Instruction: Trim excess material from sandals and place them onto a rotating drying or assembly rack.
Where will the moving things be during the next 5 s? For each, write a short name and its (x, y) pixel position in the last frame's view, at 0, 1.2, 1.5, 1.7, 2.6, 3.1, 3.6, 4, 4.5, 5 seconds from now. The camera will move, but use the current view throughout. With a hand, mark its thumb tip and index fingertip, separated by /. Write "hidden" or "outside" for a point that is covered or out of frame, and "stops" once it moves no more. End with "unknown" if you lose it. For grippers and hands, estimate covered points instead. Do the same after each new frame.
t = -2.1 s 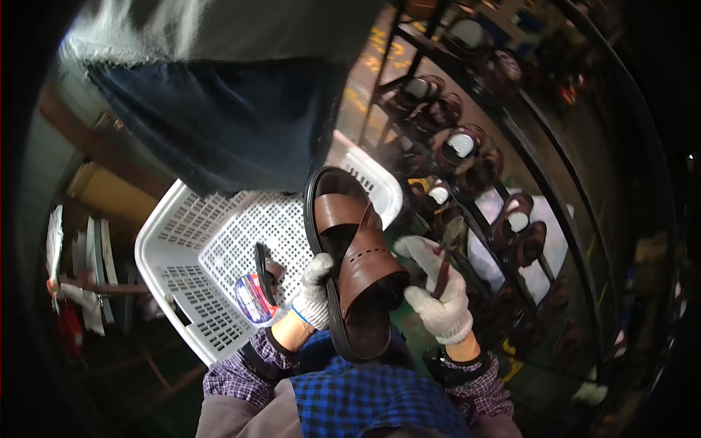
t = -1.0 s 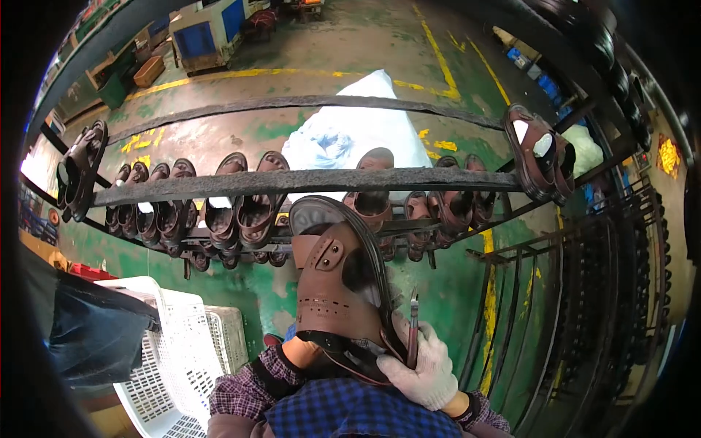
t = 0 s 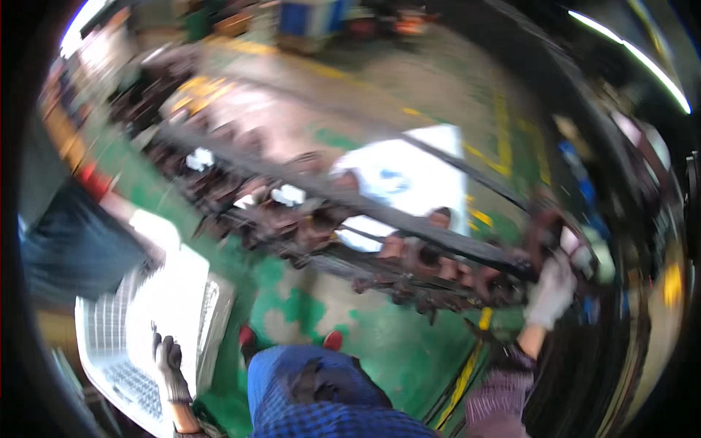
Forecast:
red-handled cutting pliers: hidden (133, 322) (134, 322) (134, 323) (137, 324) (128, 341) (127, 343) (128, 315) hidden hidden
brown leather sandal: hidden (109, 339) (127, 327) (121, 293) (114, 317) (106, 308) (105, 311) (115, 320) (222, 340) (346, 322)
left hand: (163, 344)/(159, 331) (133, 358)/(148, 348) (104, 289)/(119, 284) (108, 321)/(128, 312) (137, 331)/(156, 306) (136, 350)/(138, 328) (136, 358)/(140, 333) (128, 344)/(143, 316) (220, 352)/(232, 344) (299, 387)/(304, 383)
right hand: (543, 262)/(549, 257) (138, 328)/(130, 315) (155, 330)/(161, 327) (161, 314)/(147, 322) (137, 343)/(122, 312) (141, 366)/(128, 343) (136, 360)/(131, 345) (129, 345)/(124, 325) (266, 373)/(264, 368) (359, 341)/(356, 335)

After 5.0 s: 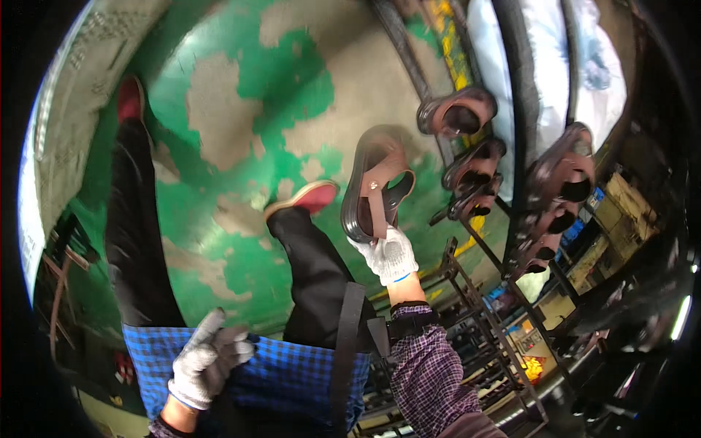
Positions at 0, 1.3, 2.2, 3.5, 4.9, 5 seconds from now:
brown leather sandal: (378, 186) (427, 69) outside outside hidden hidden
left hand: (207, 352)/(219, 312) (206, 349)/(214, 313) (114, 338)/(134, 308) (144, 355)/(151, 324) unknown
right hand: (368, 232)/(366, 209) (421, 94)/(410, 88) (144, 414)/(98, 348) unknown

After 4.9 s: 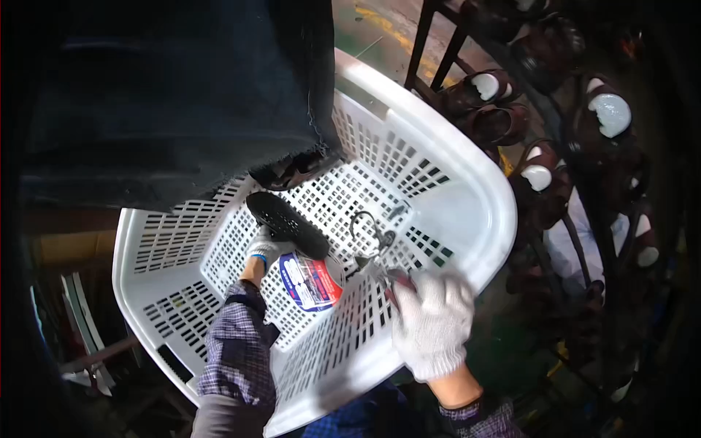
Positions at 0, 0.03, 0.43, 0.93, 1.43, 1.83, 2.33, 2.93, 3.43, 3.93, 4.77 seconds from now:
red-handled cutting pliers: (389, 281) (373, 284) (411, 296) (515, 423) hidden hidden hidden hidden hidden hidden hidden
brown leather sandal: (287, 224) (273, 224) (303, 251) (403, 396) outside hidden outside (475, 381) hidden hidden outside
left hand: (284, 246)/(270, 230) (280, 234)/(267, 223) (298, 269)/(304, 247) outside/(404, 399) outside/(514, 436) unknown
right hand: (395, 303)/(399, 289) (384, 304)/(384, 287) (382, 314)/(401, 289) outside/(473, 411) unknown

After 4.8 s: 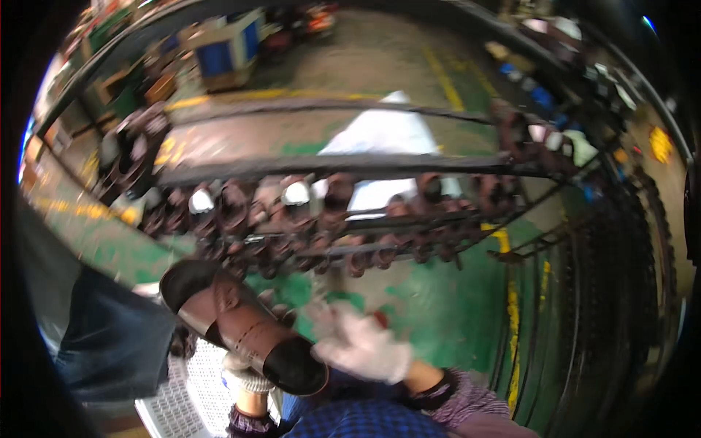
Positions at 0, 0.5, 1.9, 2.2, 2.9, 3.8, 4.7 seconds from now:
red-handled cutting pliers: (334, 310) hidden hidden hidden (217, 302) (241, 312) hidden
brown leather sandal: (243, 325) (548, 166) (445, 156) (423, 100) hidden hidden (407, 109)
brown leather sandal: hidden hidden hidden hidden hidden (195, 324) (235, 306)
left hand: (248, 348)/(262, 300) (474, 263)/(455, 206) (319, 378)/(294, 346) (255, 415)/(234, 394) (153, 333)/(147, 340) (191, 361)/(192, 332) (172, 341)/(203, 304)
right hand: (327, 345)/(326, 311) (537, 230)/(539, 215) (456, 208)/(447, 217) (454, 131)/(446, 126) (212, 311)/(215, 299) (238, 363)/(234, 335) (250, 324)/(234, 331)

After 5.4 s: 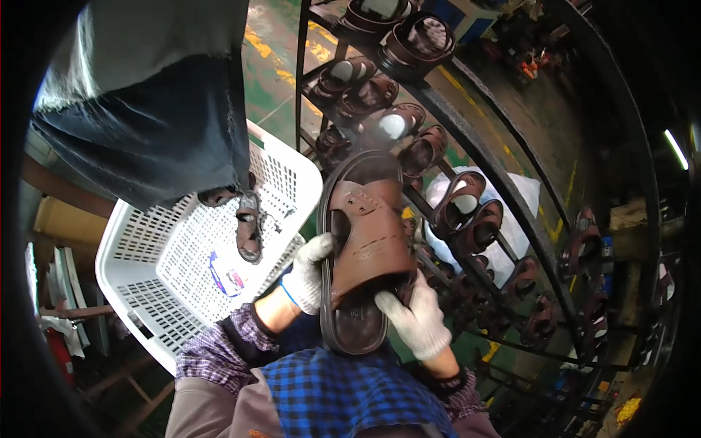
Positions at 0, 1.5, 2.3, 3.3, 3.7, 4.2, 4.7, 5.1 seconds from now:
red-handled cutting pliers: hidden hidden (375, 262) hidden hidden (438, 307) (404, 272) (398, 264)
brown leather sandal: (365, 250) (585, 282) hidden hidden (593, 289) stops
brown leather sandal: (249, 227) hidden (234, 228) (424, 271) (444, 283) (337, 284) (338, 273) (333, 265)
left hand: (330, 240)/(362, 229) (465, 299)/(466, 279) (245, 238)/(242, 241) (342, 310)/(347, 297) (362, 324)/(371, 298) (346, 285)/(393, 279) (343, 286)/(388, 271) (331, 273)/(376, 261)
right hand: (382, 295)/(389, 266) (565, 320)/(570, 313) (358, 269)/(355, 262) (432, 314)/(400, 313) (441, 319)/(418, 311) (430, 329)/(437, 311) (413, 299)/(426, 288) (409, 288)/(419, 273)

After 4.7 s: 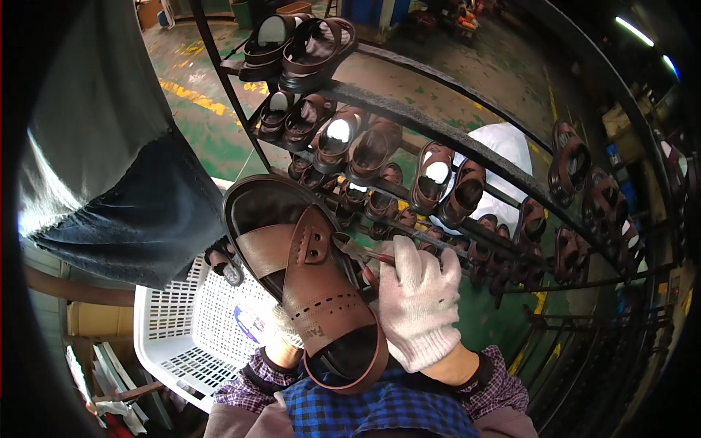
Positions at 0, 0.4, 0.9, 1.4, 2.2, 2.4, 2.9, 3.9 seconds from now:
red-handled cutting pliers: (365, 258) (358, 254) (335, 263) (344, 245) (331, 243) (328, 269) (306, 276) (317, 274)
brown leather sandal: (307, 279) (302, 274) (282, 269) (289, 260) (276, 262) (276, 259) (309, 237) (322, 227)
left hand: (309, 288)/(351, 262) (297, 281)/(340, 258) (273, 275)/(315, 254) (280, 246)/(320, 226) (269, 261)/(312, 250) (274, 254)/(316, 244) (300, 293)/(306, 268) (304, 291)/(326, 259)
right hand: (383, 281)/(392, 266) (377, 272)/(383, 255) (342, 267)/(356, 264) (364, 266)/(367, 252) (356, 266)/(356, 255) (338, 279)/(351, 275) (330, 314)/(326, 289) (332, 296)/(334, 279)

